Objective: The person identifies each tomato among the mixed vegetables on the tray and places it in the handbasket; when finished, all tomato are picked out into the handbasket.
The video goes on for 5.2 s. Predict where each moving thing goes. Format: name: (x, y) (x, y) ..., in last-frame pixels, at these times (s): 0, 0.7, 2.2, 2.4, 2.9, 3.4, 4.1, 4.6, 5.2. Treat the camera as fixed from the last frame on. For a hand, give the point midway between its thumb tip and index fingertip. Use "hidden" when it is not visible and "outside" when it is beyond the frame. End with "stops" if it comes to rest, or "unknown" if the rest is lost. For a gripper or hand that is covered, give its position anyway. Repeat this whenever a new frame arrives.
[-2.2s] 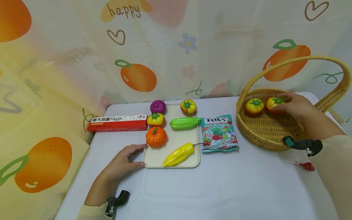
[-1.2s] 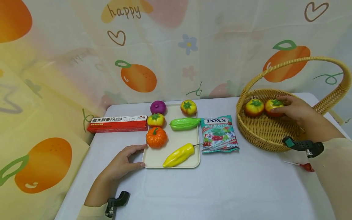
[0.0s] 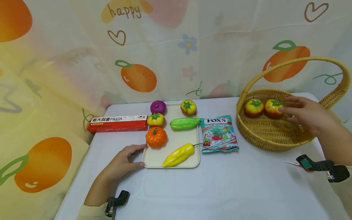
right hand: (278, 102) (263, 113) (208, 129) (203, 127) (191, 122) (176, 119) (161, 115) (157, 114) (155, 115)

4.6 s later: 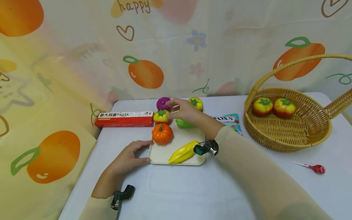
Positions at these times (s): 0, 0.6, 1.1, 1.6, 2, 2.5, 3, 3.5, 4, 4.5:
mostly yellow tomato: (162, 117) (162, 117) (162, 117) (162, 117) (162, 117) (163, 117) (162, 114) (163, 111) (167, 112) (175, 114)
right hand: (163, 110) (161, 112) (160, 112) (159, 114) (160, 115) (160, 115) (160, 112) (161, 109) (165, 110) (174, 113)

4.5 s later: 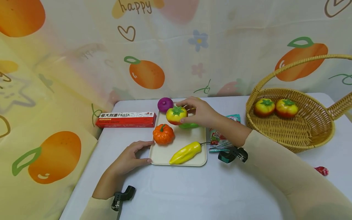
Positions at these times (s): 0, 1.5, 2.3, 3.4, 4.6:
mostly yellow tomato: (177, 115) (210, 128) (240, 122) (269, 114) (267, 122)
right hand: (175, 113) (208, 126) (237, 121) (264, 113) (261, 120)

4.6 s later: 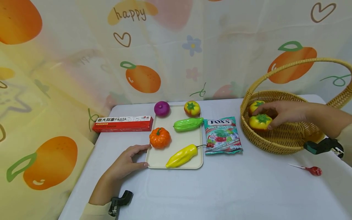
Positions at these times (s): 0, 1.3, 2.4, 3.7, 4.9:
right hand: (255, 122) (254, 128) (255, 126) (257, 129) (221, 125)

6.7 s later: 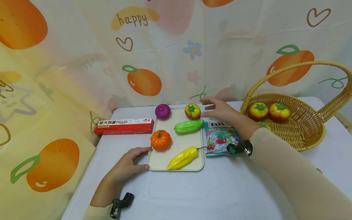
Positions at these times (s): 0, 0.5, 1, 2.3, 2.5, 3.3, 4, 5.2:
yellow-red tomato: (193, 111) (193, 111) (192, 111) (192, 111) (193, 110) (193, 109) (193, 111) (205, 121)
right hand: (197, 107) (195, 107) (190, 108) (189, 108) (190, 107) (190, 106) (192, 109) (202, 119)

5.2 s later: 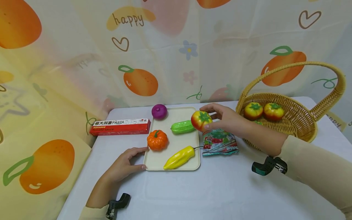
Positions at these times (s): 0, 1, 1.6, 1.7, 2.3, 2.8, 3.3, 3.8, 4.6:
yellow-red tomato: (201, 121) (222, 133) (239, 129) (244, 129) (260, 126) (272, 122) (278, 123) (279, 130) (278, 135)
right hand: (198, 118) (218, 129) (236, 126) (240, 125) (256, 122) (267, 119) (272, 120) (273, 126) (271, 130)

